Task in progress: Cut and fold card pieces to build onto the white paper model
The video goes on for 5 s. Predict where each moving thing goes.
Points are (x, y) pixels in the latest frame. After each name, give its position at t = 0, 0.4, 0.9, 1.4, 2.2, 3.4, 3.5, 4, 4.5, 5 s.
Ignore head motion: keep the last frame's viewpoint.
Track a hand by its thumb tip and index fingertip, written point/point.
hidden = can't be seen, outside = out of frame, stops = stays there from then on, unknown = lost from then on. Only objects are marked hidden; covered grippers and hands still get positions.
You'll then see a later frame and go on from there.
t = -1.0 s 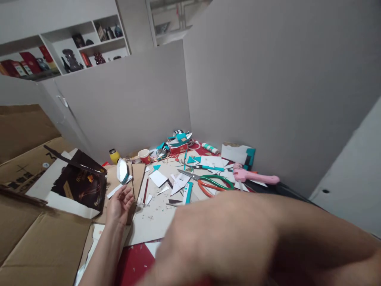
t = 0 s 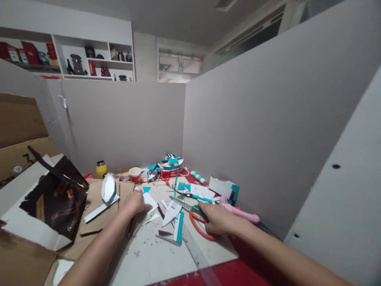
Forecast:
scissors with orange and green handles: (195, 214) (188, 206) (181, 202) (203, 196) stops
small white rectangular card: (150, 203) (150, 202) (150, 203) (150, 202) (152, 205) (165, 196) stops
left hand: (147, 196)/(144, 193) (151, 207)/(144, 196) (152, 207)/(144, 197) (152, 206)/(144, 192) (153, 208)/(145, 191) (166, 191)/(165, 202) (165, 189)/(164, 201) (166, 192)/(163, 202) (164, 195)/(161, 205) (167, 196)/(164, 205)
right hand: (212, 226)/(201, 213) (205, 218)/(195, 205) (192, 212)/(187, 205) (165, 199)/(162, 192) (146, 193)/(147, 193) (170, 186)/(174, 192) (170, 186)/(173, 195) (169, 189)/(176, 199) (168, 196)/(176, 203) (169, 194)/(177, 202)

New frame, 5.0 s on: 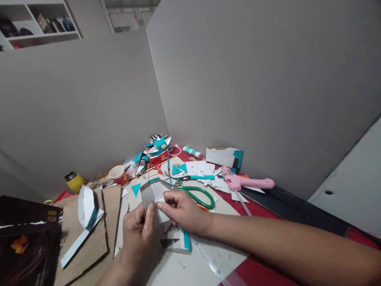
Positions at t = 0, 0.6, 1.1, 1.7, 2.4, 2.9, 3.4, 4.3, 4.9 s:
scissors with orange and green handles: (192, 195) (187, 209) (183, 198) (186, 201) (187, 202) stops
small white rectangular card: (155, 202) (135, 197) (136, 199) (137, 200) (141, 196) (139, 198) (138, 200) (136, 204) hidden
torn two-panel white and teal cardboard: (224, 157) (224, 157) (224, 157) (224, 157) (224, 157) (219, 153) (210, 148) (192, 142) (155, 180)
left hand: (154, 207)/(154, 221) (138, 193)/(139, 191) (138, 194)/(139, 191) (143, 196)/(142, 193) (144, 196)/(143, 194) (144, 196)/(142, 194) (140, 198)/(139, 194) (134, 194)/(124, 184) (146, 199)/(148, 194)
right hand: (156, 204)/(170, 210) (170, 194)/(176, 198) (199, 204)/(196, 204) (200, 209)/(197, 205) (196, 211)/(192, 202) (212, 160)/(210, 146) (212, 152)/(212, 148) (207, 126)/(206, 129) (181, 182)/(182, 182)

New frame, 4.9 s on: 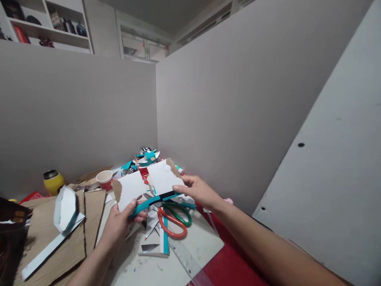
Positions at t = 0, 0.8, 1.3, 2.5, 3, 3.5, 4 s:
torn two-panel white and teal cardboard: (148, 185) (148, 196) (140, 196) (180, 166) stops
white card with teal border: (181, 184) (181, 184) (181, 184) (181, 184) (181, 184) (179, 192) (184, 191)
left hand: (138, 201)/(139, 198) (147, 206)/(146, 210) (151, 207)/(147, 216) (144, 204)/(143, 202) (141, 204)/(140, 203) (140, 203)/(140, 203) (142, 204)/(140, 206)
right hand: (172, 188)/(172, 189) (166, 218)/(161, 218) (169, 223)/(161, 222) (197, 177)/(194, 180) (189, 198)/(186, 187) (183, 199)/(178, 180) (183, 186)/(181, 178)

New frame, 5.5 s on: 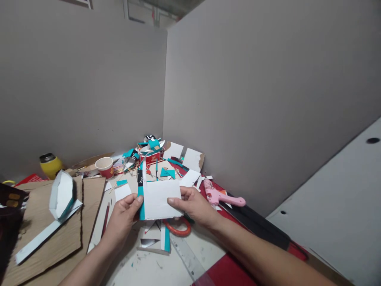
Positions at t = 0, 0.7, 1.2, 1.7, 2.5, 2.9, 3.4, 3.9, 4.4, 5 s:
scissors with orange and green handles: (177, 227) (177, 227) (177, 227) (177, 227) (177, 227) (177, 227) (177, 227) (177, 227) (177, 227) (168, 207)
white card with teal border: (161, 199) (150, 164) (167, 187) (165, 191) (167, 202) (188, 193) (188, 183) (165, 211) (159, 205) (106, 175)
narrow cardboard strip with teal end: (141, 181) (168, 207) (194, 232) (186, 230) (189, 238) (171, 229) (152, 206) (139, 189) stops
left hand: (147, 197)/(150, 198) (136, 204)/(142, 192) (147, 203)/(143, 184) (154, 202)/(157, 207) (167, 215)/(168, 216) (157, 205)/(154, 216) (127, 186)/(126, 177) (162, 209)/(165, 211) (155, 204)/(157, 205) (111, 179)/(108, 171)
right hand: (168, 201)/(162, 198) (176, 182)/(168, 188) (175, 188)/(167, 198) (174, 189)/(170, 195) (170, 200)/(167, 198) (190, 189)/(184, 189) (192, 181)/(185, 179) (168, 203)/(167, 207) (171, 194)/(173, 206) (184, 215)/(178, 210)

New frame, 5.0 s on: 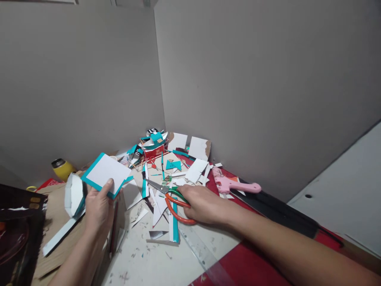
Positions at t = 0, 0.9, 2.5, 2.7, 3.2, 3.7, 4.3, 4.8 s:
scissors with orange and green handles: (174, 199) (166, 214) (162, 227) (160, 227) (163, 224) (164, 225) (160, 225) (169, 211)
white card with teal border: (107, 175) (91, 179) (115, 185) (118, 188) (129, 194) (139, 209) (135, 208) (139, 224)
left hand: (113, 178)/(109, 171) (92, 183)/(96, 173) (112, 186)/(120, 176) (121, 188)/(128, 182) (131, 193)/(138, 187) (135, 197)/(142, 192) (134, 195)/(140, 196) (144, 205)/(150, 205)
right hand: (190, 206)/(184, 202) (177, 226)/(169, 215) (168, 238)/(175, 237) (168, 236)/(172, 237) (168, 235)/(171, 237) (168, 230)/(173, 235) (167, 229)/(170, 239) (172, 211)/(178, 226)

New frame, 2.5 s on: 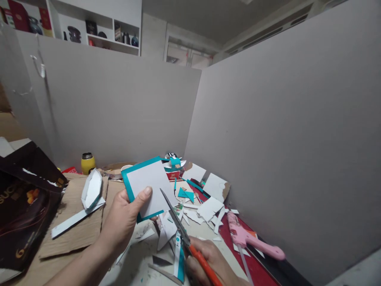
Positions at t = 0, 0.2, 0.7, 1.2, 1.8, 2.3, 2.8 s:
scissors with orange and green handles: (188, 243) (186, 242) (188, 242) (190, 242) (189, 239) (199, 230) (193, 230)
white card with teal border: (149, 188) (150, 192) (157, 202) (163, 219) (161, 217) (161, 233) (169, 277)
left hand: (150, 188)/(152, 182) (156, 193)/(156, 190) (162, 200)/(163, 198) (165, 206)/(166, 204) (164, 203)/(164, 207) (171, 216)/(172, 219) (187, 278)/(181, 278)
right hand: (186, 259)/(186, 265) (186, 257)/(184, 265) (184, 258)/(181, 264) (186, 252)/(184, 262) (188, 249)/(182, 264) (193, 234)/(193, 254) (185, 254)/(186, 259)

